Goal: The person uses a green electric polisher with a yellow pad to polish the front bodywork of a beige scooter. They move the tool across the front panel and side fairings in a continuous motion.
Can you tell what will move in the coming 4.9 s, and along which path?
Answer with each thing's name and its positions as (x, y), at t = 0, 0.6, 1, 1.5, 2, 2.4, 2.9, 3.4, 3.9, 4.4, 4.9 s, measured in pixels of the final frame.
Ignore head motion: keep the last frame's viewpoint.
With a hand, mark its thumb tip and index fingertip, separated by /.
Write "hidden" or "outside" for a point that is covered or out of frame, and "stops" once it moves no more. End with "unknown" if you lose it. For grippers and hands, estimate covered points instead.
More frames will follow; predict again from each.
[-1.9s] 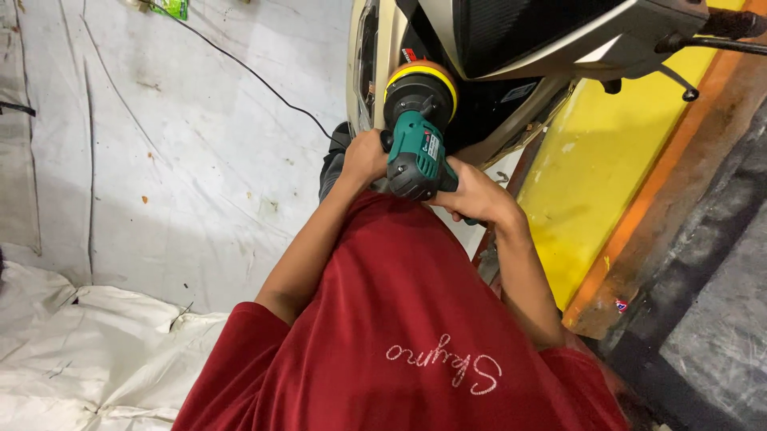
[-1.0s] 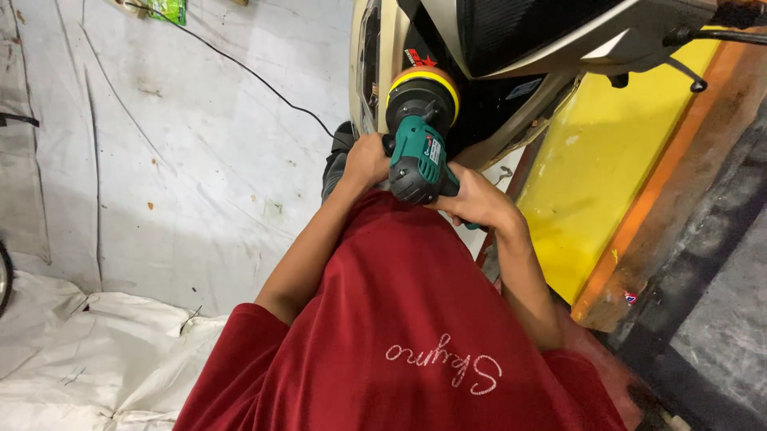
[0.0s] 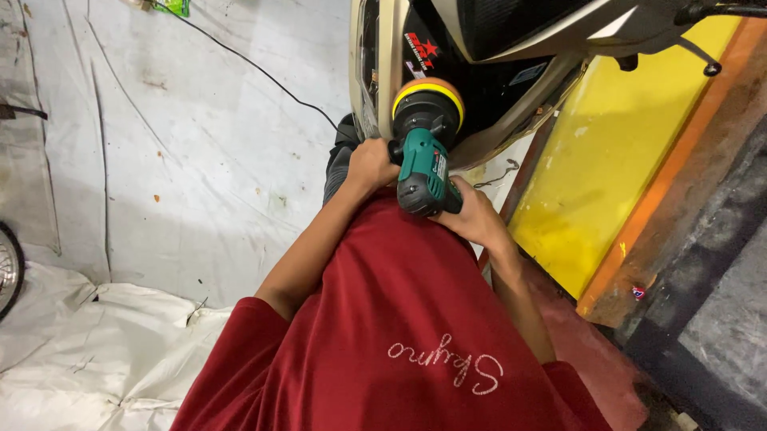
right hand: (429, 216)/(441, 184) (440, 216)/(457, 182) (437, 212)/(457, 175) (432, 211)/(448, 174) (432, 211)/(451, 175) (432, 211)/(452, 176) (432, 213)/(451, 177) (432, 210)/(452, 174) (431, 209)/(449, 171) (429, 206)/(448, 167) (432, 203)/(449, 163)

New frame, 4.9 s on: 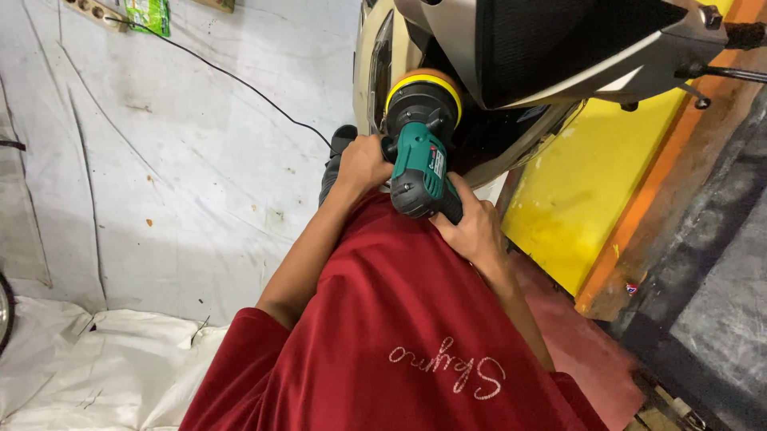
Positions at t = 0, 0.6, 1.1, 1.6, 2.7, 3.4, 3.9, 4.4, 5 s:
green electric polisher with yellow pad: (421, 141) (414, 136) stops
left hand: (403, 161)/(381, 151) (398, 156)/(377, 150) (400, 149)/(379, 148) stops
right hand: (436, 211)/(451, 170) (430, 206)/(446, 163) (428, 201)/(444, 157) stops

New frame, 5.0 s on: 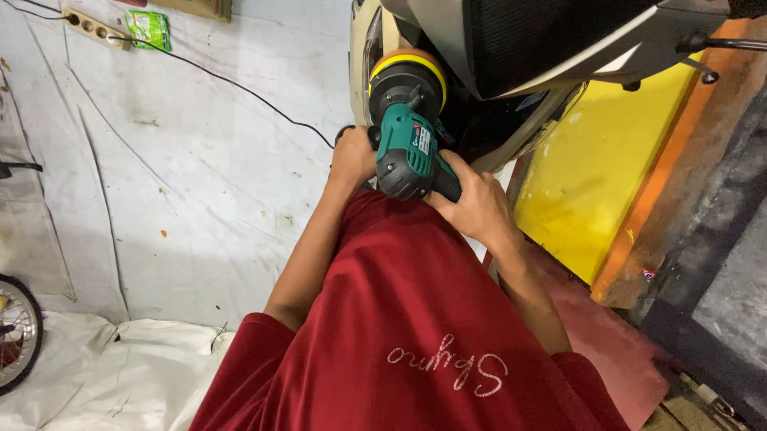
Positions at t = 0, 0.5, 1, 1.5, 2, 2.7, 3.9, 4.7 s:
green electric polisher with yellow pad: (406, 125) (408, 125) (411, 127) (413, 128) (414, 128) (417, 130) (420, 136) (421, 140)
left hand: (397, 142)/(376, 142) (396, 142)/(380, 145) (398, 144)/(382, 143) (400, 146)/(382, 144) (401, 147)/(381, 146) (405, 148)/(384, 147) (407, 153)/(386, 148) (409, 157)/(388, 147)
right hand: (428, 195)/(444, 148) (430, 195)/(446, 148) (428, 195)/(445, 151) (429, 196)/(447, 151) (432, 197)/(449, 154) (435, 200)/(452, 155) (437, 205)/(452, 161) (435, 209)/(453, 165)

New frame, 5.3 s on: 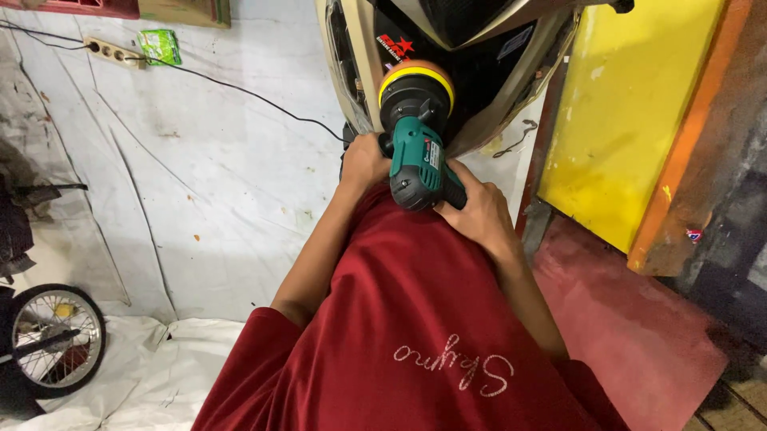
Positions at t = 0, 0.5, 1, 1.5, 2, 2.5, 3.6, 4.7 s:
green electric polisher with yellow pad: (416, 135) (417, 138) (419, 140) (421, 142) (425, 143) (438, 149) (453, 137) (432, 126)
left hand: (406, 153)/(384, 140) (409, 155)/(387, 153) (408, 156)/(380, 153) (400, 157)/(384, 149) (401, 159)/(386, 154) (404, 167)/(390, 155) (415, 156)/(402, 146) (398, 148)/(385, 144)
right hand: (436, 204)/(447, 157) (440, 207)/(450, 160) (438, 207)/(451, 161) (438, 209)/(453, 166) (440, 209)/(454, 165) (455, 218)/(463, 171) (471, 201)/(476, 164) (450, 193)/(459, 156)

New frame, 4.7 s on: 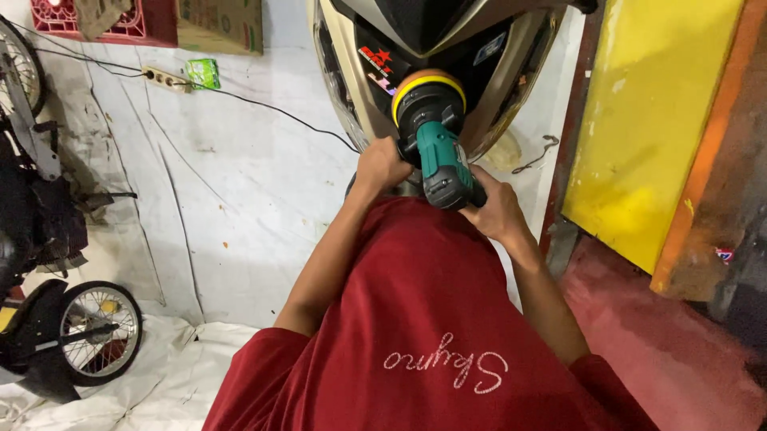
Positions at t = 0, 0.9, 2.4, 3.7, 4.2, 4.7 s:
green electric polisher with yellow pad: (436, 139) (436, 145) (469, 173) (457, 161) stops
left hand: (406, 161)/(394, 158) (409, 163)/(398, 162) (435, 186)/(420, 177) (428, 172)/(420, 167) stops
right hand: (452, 203)/(461, 167) (453, 210)/(457, 176) (473, 209)/(472, 202) (469, 195)/(481, 189) (475, 189)/(483, 183) (467, 186)/(482, 173)

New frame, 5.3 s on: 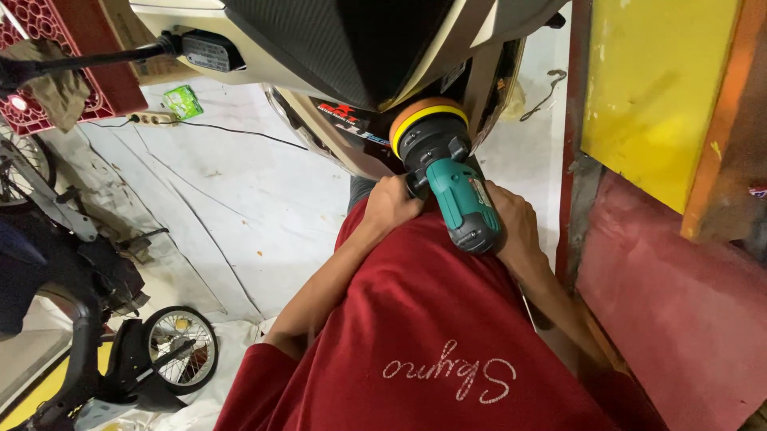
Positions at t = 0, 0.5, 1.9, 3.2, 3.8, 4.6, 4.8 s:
green electric polisher with yellow pad: (446, 175) (444, 170) (449, 163) (458, 157) (458, 155) (453, 157) (451, 158)
left hand: (418, 196)/(413, 189) (417, 195)/(412, 190) (422, 187)/(417, 183) stops
right hand: (461, 210)/(474, 191) (471, 204)/(481, 197) (471, 201)/(488, 187) stops

